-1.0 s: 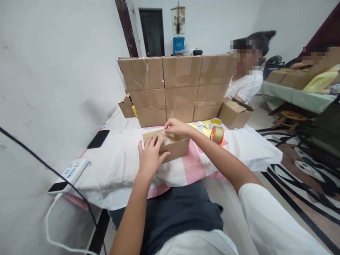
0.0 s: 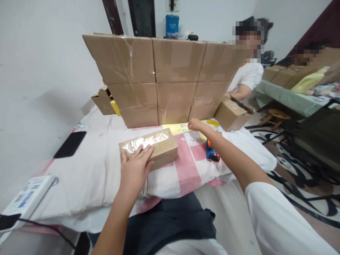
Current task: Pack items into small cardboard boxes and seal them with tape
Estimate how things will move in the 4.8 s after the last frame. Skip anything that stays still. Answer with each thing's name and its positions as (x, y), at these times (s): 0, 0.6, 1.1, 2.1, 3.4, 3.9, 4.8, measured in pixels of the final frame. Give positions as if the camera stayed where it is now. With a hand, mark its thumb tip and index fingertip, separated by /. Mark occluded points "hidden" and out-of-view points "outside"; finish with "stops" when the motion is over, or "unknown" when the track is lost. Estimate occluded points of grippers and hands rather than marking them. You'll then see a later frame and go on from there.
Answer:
small taped cardboard box: (149, 149) (139, 144) (132, 144) (135, 143) (127, 148) (129, 147) (121, 150)
small white label: hidden (184, 128) (159, 145) (159, 147) hidden hidden hidden
strip of clear tape: (148, 140) (139, 136) hidden hidden hidden hidden hidden
left hand: (151, 160)/(156, 147) (138, 155)/(143, 142) (120, 156)/(124, 141) (125, 156)/(132, 141) unknown
right hand: (191, 129)/(188, 129) (184, 129)/(185, 128) (159, 145)/(161, 141) (158, 145)/(161, 147) (151, 161)/(150, 150) (152, 160)/(149, 151) (152, 158)/(148, 150)

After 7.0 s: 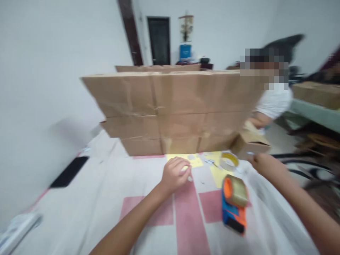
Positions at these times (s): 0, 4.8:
left hand: (189, 163)/(191, 163) (142, 169)/(147, 157)
right hand: (243, 156)/(249, 164) (159, 222)/(160, 210)

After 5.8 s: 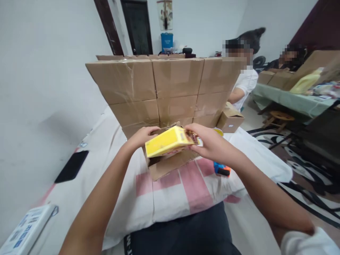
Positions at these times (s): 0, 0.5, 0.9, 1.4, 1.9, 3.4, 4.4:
small cardboard box with torn flaps: (170, 157) (169, 153) (172, 157) (172, 157) (170, 153) (171, 166) (175, 162)
yellow snack box: (169, 142) (162, 153) (168, 152) stops
left hand: (158, 136)/(162, 132) (159, 136)/(165, 132) (143, 134)/(146, 133) (150, 149)/(153, 146) (150, 152)/(153, 143) (126, 150)/(146, 144) (156, 154)/(160, 151)
right hand: (188, 144)/(182, 136) (170, 151)/(165, 150) (187, 137)/(184, 136) (192, 145)/(185, 142) (192, 146)/(184, 143) (198, 149)/(191, 141) (201, 163)/(196, 143)

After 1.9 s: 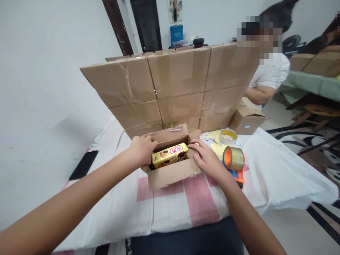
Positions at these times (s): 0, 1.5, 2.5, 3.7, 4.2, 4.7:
small cardboard box with torn flaps: (171, 159) (170, 178) (177, 172) (177, 172) (176, 176) (176, 176)
blue and orange tape dispenser: (234, 165) (234, 165) (234, 165) (236, 171) (243, 198) (226, 235)
left hand: (149, 158)/(154, 146) (118, 158)/(142, 151) (153, 161)/(160, 157) (171, 176)/(174, 164) (190, 195)/(192, 183) (227, 226)/(212, 182)
right hand: (196, 152)/(187, 148) (201, 158)/(194, 147) (205, 174)/(200, 149) (255, 167)/(244, 161) (267, 193)/(249, 187) (262, 230)/(224, 207)

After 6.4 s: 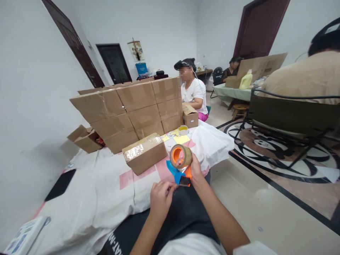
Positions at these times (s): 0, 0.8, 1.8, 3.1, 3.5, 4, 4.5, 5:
small cardboard box with torn flaps: (145, 153) (145, 153) (144, 152) (140, 152) (139, 152) (133, 155) (134, 157) (129, 159)
blue and orange tape dispenser: (181, 150) (183, 143) stops
small white label: hidden hidden hidden hidden hidden (154, 136) (151, 142) (151, 154)
strip of clear tape: (177, 185) (141, 180) (138, 147) (135, 144) (133, 144) hidden hidden hidden
left hand: (169, 184)/(169, 188) (146, 178)/(146, 179) (137, 156)/(134, 149) (141, 159)/(141, 151) (138, 159)/(137, 153) (130, 163)/(125, 157) stops

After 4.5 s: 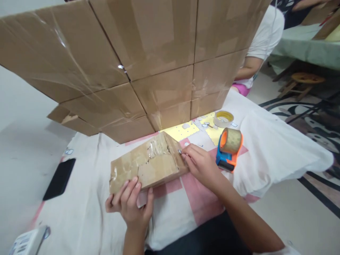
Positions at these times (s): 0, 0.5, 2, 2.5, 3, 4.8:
small cardboard box with torn flaps: (149, 164) (143, 172) (139, 174) (173, 158) (292, 130) hidden
small white label: (181, 152) (178, 171) hidden hidden hidden hidden
open cardboard box: (72, 120) (72, 120) hidden hidden hidden (85, 114)
left hand: (148, 186)/(141, 185) (147, 195)/(137, 185) (173, 192)/(164, 181) unknown
right hand: (185, 154)/(180, 158) (183, 189)/(171, 173) (177, 173)/(174, 157) (217, 185)/(220, 164) (320, 155)/(334, 145) (96, 130)/(99, 118)

